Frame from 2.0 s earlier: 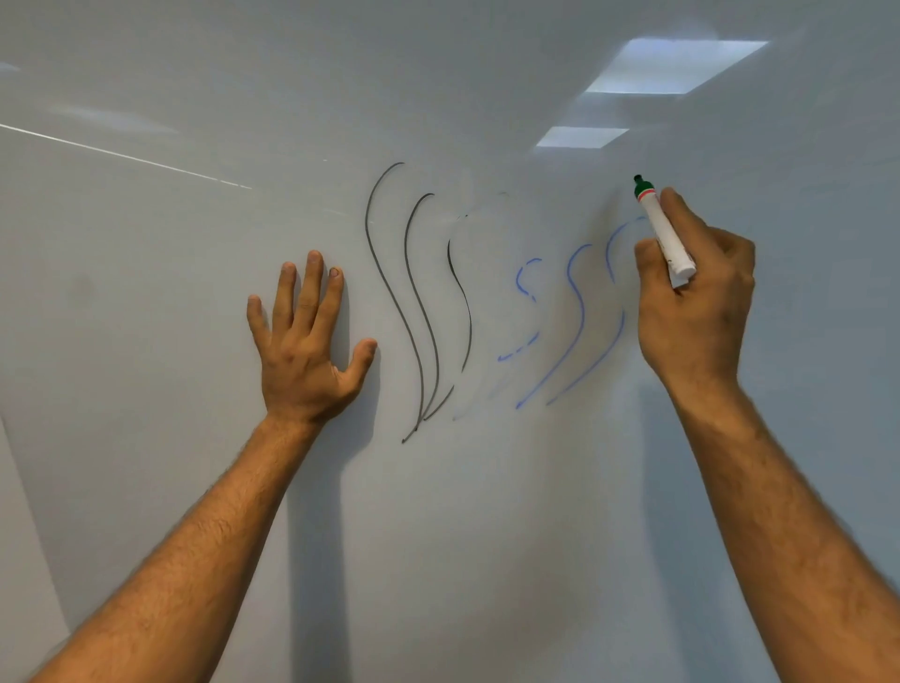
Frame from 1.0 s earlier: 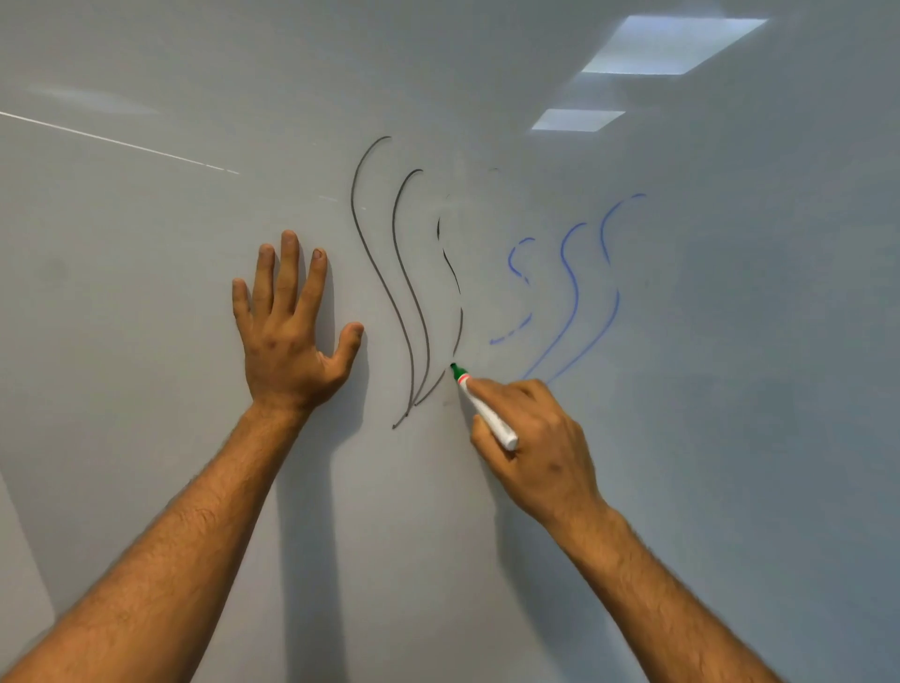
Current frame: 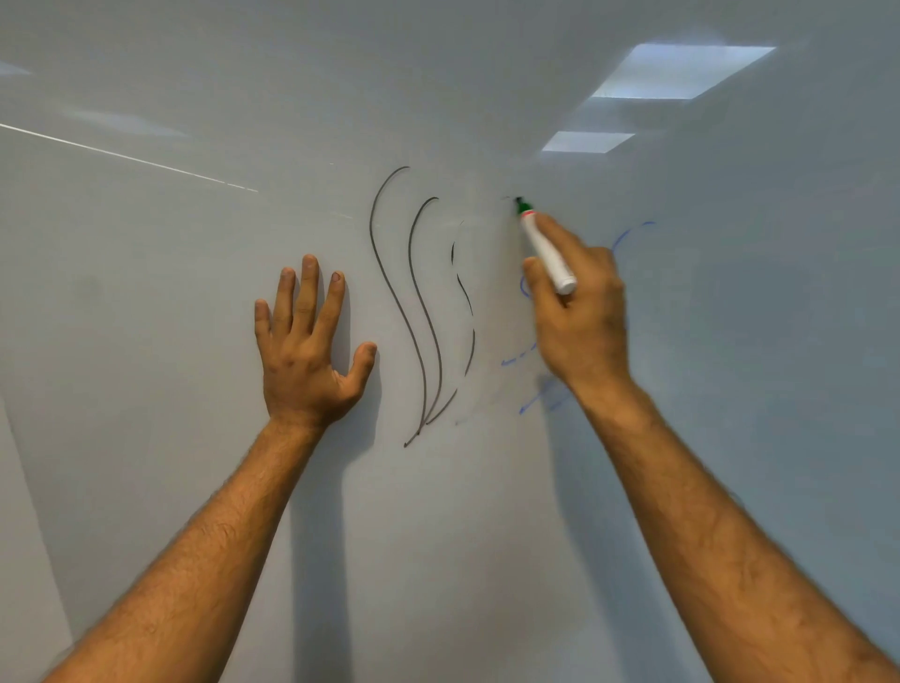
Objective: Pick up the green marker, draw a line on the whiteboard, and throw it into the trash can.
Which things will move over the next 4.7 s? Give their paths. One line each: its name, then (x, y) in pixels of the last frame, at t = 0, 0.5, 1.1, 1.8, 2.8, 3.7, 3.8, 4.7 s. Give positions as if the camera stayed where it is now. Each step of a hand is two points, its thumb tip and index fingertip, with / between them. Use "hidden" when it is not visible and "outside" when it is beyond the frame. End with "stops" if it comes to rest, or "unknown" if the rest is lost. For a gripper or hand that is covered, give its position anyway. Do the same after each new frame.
green marker with red band: (546, 246) (462, 361) (462, 491) (536, 455) (461, 512) outside outside outside
left hand: (366, 337)/(329, 272) (365, 337)/(329, 273) (335, 341)/(328, 274) (333, 368)/(352, 324) (463, 523)/(470, 490) outside outside outside
right hand: (533, 260)/(542, 211) (460, 374)/(449, 340) (462, 494)/(450, 468) (533, 454)/(516, 441) (484, 482)/(467, 488) outside outside outside

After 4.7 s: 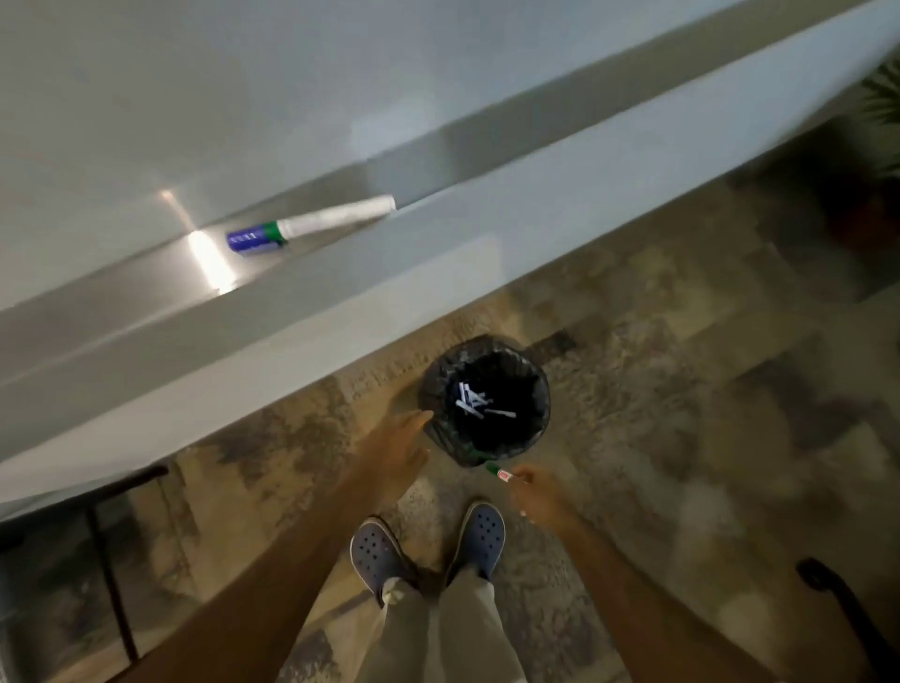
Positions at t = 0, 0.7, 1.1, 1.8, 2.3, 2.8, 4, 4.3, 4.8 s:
green marker with blue cap: (312, 224) (312, 224) (312, 224) (312, 224) outside hidden hidden hidden hidden
left hand: (430, 443)/(429, 406) (435, 413)/(433, 380) (390, 354)/(403, 322) (256, 279)/(219, 228) unknown
right hand: (505, 480)/(506, 490) (472, 426)/(471, 418) (441, 340)/(426, 331) (353, 238)/(360, 176) unknown

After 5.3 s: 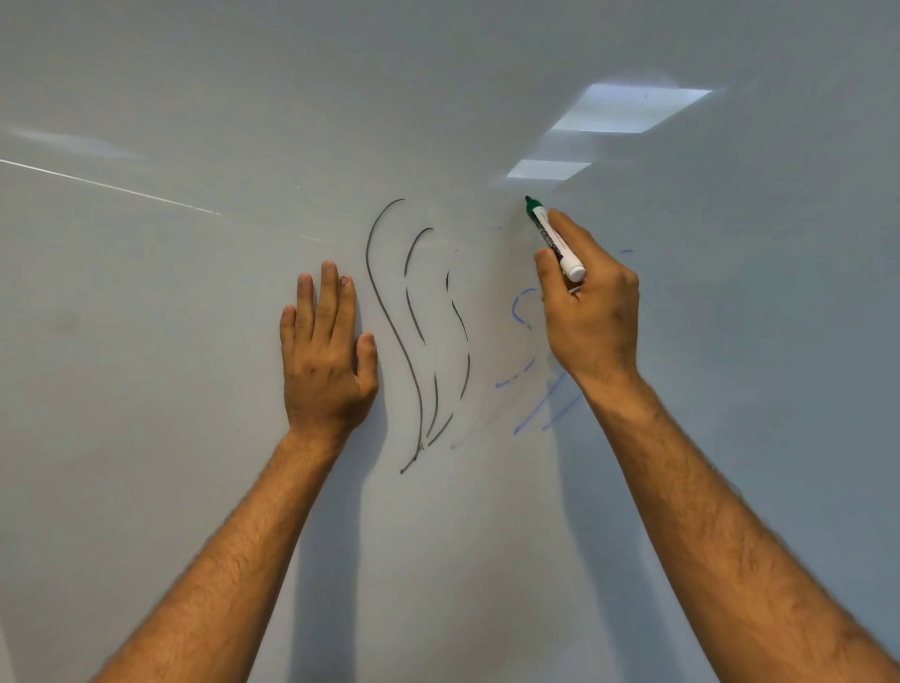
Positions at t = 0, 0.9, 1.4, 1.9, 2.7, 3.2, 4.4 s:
green marker with blue cap: (555, 239) (541, 517) (622, 387) (597, 269) (515, 461) (602, 243) (563, 467)
left hand: (359, 333)/(335, 278) (359, 334)/(334, 277) (358, 335)/(335, 278) (357, 335)/(333, 278) (359, 337)/(334, 278) (361, 336)/(336, 278) (325, 371)/(354, 298)
right hand: (546, 247)/(562, 209) (541, 525)/(529, 500) (623, 387)/(616, 358) (581, 283)/(587, 244) (521, 449)/(510, 428) (591, 256)/(604, 217) (562, 467)/(546, 445)

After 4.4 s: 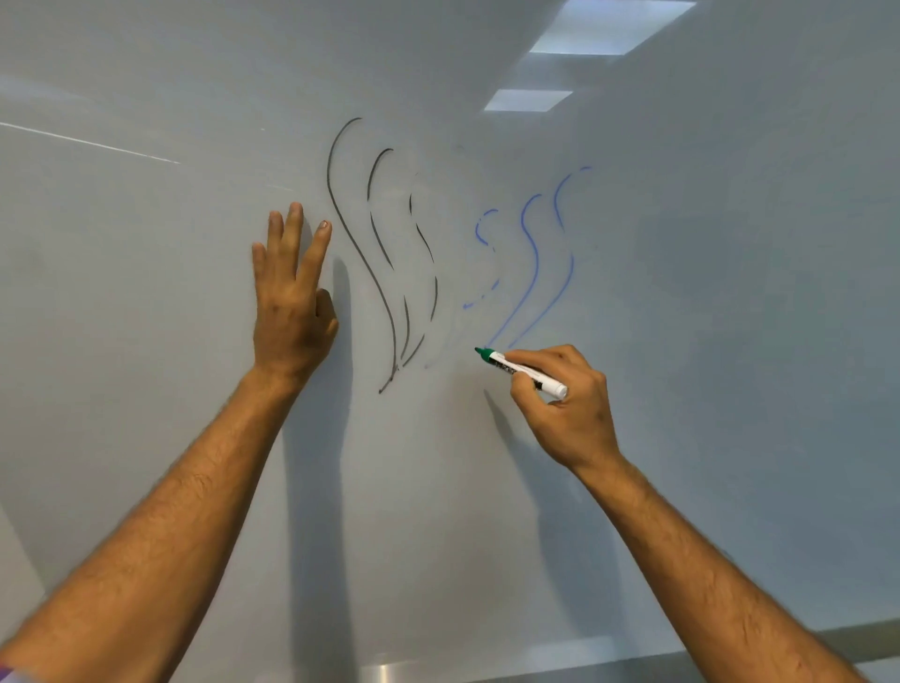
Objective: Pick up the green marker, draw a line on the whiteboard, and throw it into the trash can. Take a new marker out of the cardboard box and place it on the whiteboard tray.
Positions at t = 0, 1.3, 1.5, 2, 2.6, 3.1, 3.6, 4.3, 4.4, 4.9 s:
green marker with blue cap: (523, 373) (712, 462) (755, 492) (808, 601) outside outside outside hidden hidden hidden
left hand: (297, 299)/(318, 224) (727, 472)/(706, 455) (758, 496)/(743, 506) (780, 601)/(764, 615) outside outside outside outside outside outside
right hand: (522, 372)/(508, 354) (717, 464)/(706, 457) (758, 474)/(751, 489) (783, 583)/(779, 598) outside outside outside outside outside outside

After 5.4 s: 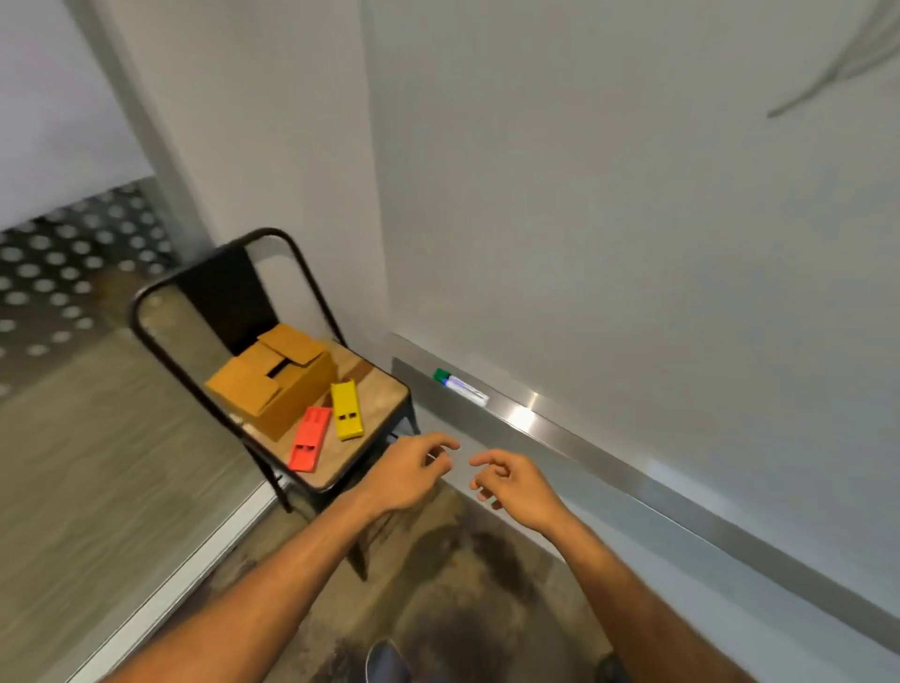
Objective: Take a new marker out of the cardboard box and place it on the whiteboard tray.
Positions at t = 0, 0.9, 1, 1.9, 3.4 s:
cardboard box: (274, 377) (274, 377) (276, 377) (282, 386) (292, 381)
left hand: (453, 459)/(463, 447) (263, 385)/(262, 366) (264, 380)/(263, 360) (220, 378)/(227, 394) (234, 386)/(225, 373)
right hand: (482, 475)/(468, 465) (304, 382)/(300, 372) (302, 375)/(299, 363) (312, 328)/(314, 329) (295, 373)/(284, 357)

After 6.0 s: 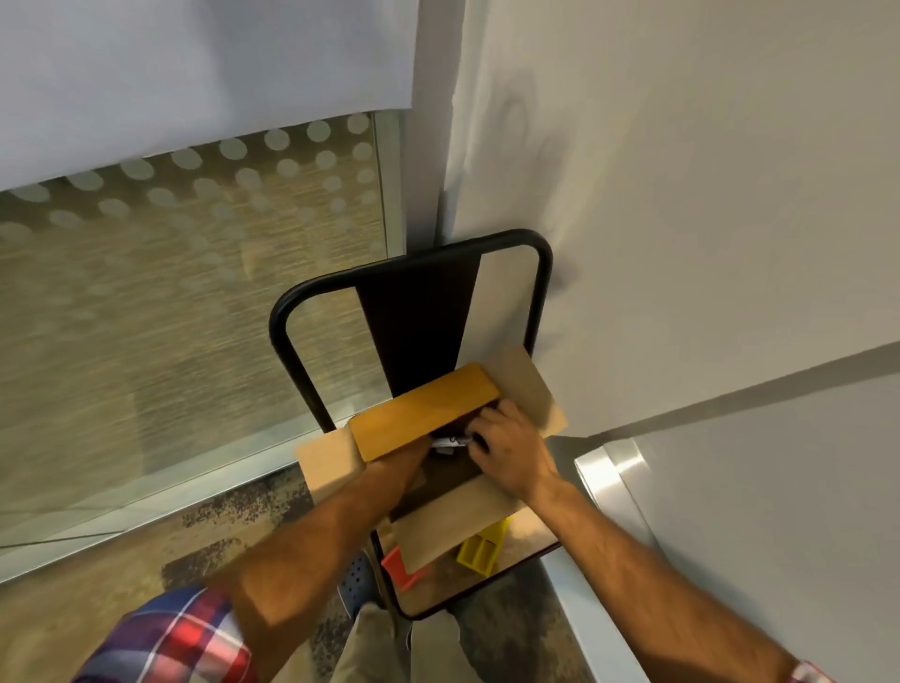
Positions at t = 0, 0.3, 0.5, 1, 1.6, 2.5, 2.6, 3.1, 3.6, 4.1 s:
cardboard box: (433, 453) (447, 422) stops
black-capped marker: (451, 442) (487, 450) (512, 460) (617, 580) outside outside outside outside outside outside
bunch of black and blue markers: hidden hidden (444, 453) (510, 508) outside outside outside outside outside outside
right hand: (469, 437)/(468, 434) (511, 451)/(509, 446) (540, 465)/(537, 462) (646, 599)/(634, 596) outside outside outside outside outside outside

